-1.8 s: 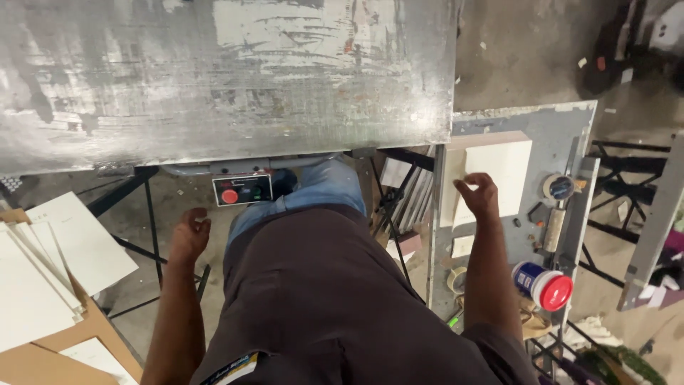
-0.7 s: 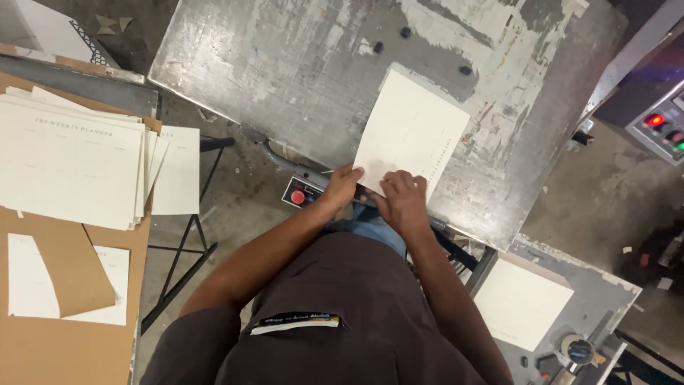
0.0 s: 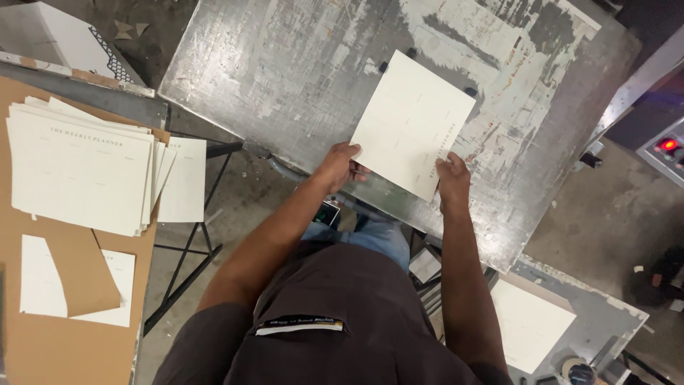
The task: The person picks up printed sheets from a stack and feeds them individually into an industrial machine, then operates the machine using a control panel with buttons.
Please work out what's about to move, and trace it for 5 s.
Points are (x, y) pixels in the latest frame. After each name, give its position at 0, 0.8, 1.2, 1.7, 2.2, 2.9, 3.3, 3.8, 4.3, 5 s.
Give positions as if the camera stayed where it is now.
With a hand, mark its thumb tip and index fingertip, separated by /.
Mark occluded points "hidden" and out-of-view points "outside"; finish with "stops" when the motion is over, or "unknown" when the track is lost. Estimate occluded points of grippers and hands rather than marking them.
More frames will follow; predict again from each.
left hand: (357, 146)/(366, 148) (355, 164)/(350, 127) (357, 167)/(352, 125) (350, 164)/(348, 125) (351, 164)/(348, 126) (351, 164)/(348, 128) (351, 164)/(347, 129) (351, 164)/(348, 129) (324, 205)/(327, 196) (323, 238)/(322, 229)
right hand: (439, 161)/(443, 153) (439, 155)/(444, 149) (440, 157)/(449, 150) (440, 154)/(447, 148) (442, 149)/(448, 146) (443, 144)/(451, 140) (443, 141)/(461, 126) (432, 135)/(460, 120) (418, 139)/(455, 127) (412, 137)/(428, 123)

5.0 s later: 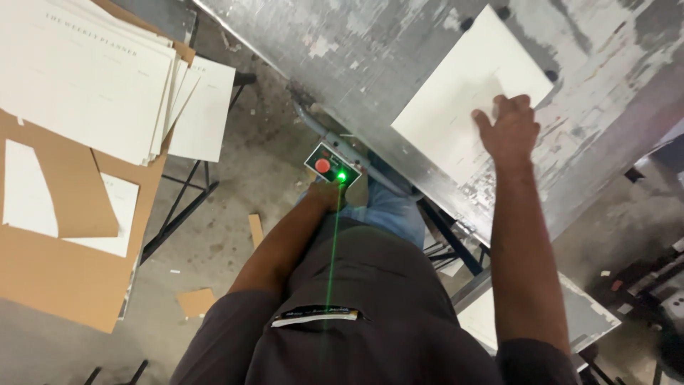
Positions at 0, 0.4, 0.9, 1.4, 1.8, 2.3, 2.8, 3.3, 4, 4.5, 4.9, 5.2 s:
cream printed weekly planner sheet: (472, 98) (518, 73) hidden hidden hidden (581, 54) (493, 109) (487, 108) (471, 133) (421, 143) (273, 58) (73, 79)
left hand: (343, 202)/(342, 192) (322, 187)/(320, 174) (297, 177)/(295, 172) (311, 171)/(310, 165) (331, 172)/(328, 169) (404, 172)/(414, 159) (414, 137)/(413, 106) (414, 132)/(408, 105) (402, 136)/(397, 120) (367, 147)/(370, 135) (232, 103)/(230, 90) (91, 127)/(76, 115)
right hand: (475, 116)/(496, 103) (532, 75)/(560, 65) (456, 203)/(462, 188) (440, 238)/(446, 226) (458, 221)/(465, 205) (520, 209)/(526, 198) (514, 187)/(488, 182) (498, 174)/(475, 177) (471, 195)/(468, 187) (440, 204)/(439, 193) (419, 200)/(418, 189) (418, 202)/(417, 190)

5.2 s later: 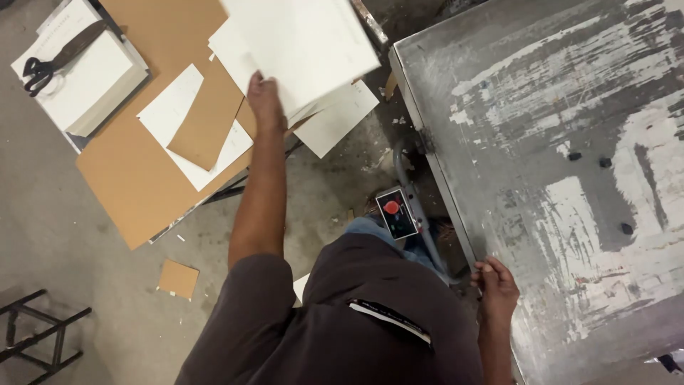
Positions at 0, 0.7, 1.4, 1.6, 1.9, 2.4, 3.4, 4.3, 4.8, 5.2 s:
cream printed weekly planner sheet: (299, 45) (281, 58) (266, 53) stops
cream printed weekly planner sheet: outside outside outside outside outside outside outside outside (526, 245) (533, 256)
left hand: (274, 80)/(267, 69) (265, 93)/(247, 91) (369, 204)/(380, 194) (362, 198)/(366, 190) (369, 190)/(372, 181) (363, 201)/(366, 193) (369, 204)/(372, 195) (483, 259)/(476, 261) (484, 251)/(482, 258) (488, 262)/(480, 272)
right hand: (487, 267)/(487, 258) (491, 280)/(493, 271) outside outside outside outside outside outside (487, 301)/(510, 303) (534, 304)/(548, 297)

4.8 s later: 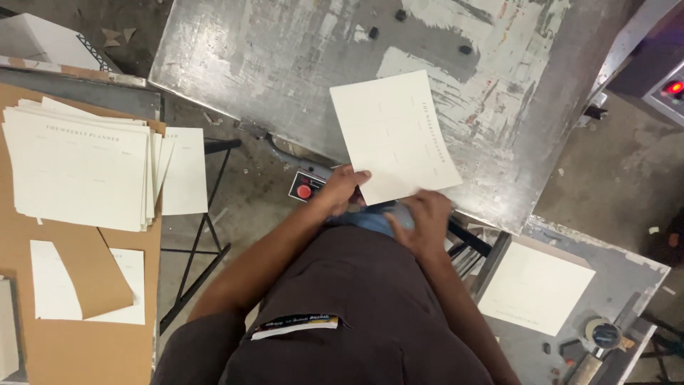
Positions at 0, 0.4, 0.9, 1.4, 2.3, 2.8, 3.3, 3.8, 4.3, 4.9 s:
cream printed weekly planner sheet: (394, 137) (408, 140) (418, 128) (420, 131) (418, 137) (430, 123) (417, 106) (408, 93) stops
left hand: (367, 172)/(373, 177) (377, 178)/(381, 189) (362, 91)/(364, 80) (359, 121)/(362, 108) (352, 126)/(355, 115) (351, 94)/(354, 62) (356, 139)/(352, 128) (352, 131)/(351, 112) (348, 128)/(349, 112) (346, 137)/(344, 109)
right hand: (386, 215)/(402, 201) (433, 178)/(442, 162) (463, 161)/(466, 148) (456, 159)/(469, 146) (480, 166)/(487, 148) (481, 169)/(477, 159) (436, 160)/(433, 153) (430, 148)/(428, 141) (432, 144)/(438, 133) (435, 131)/(440, 120)

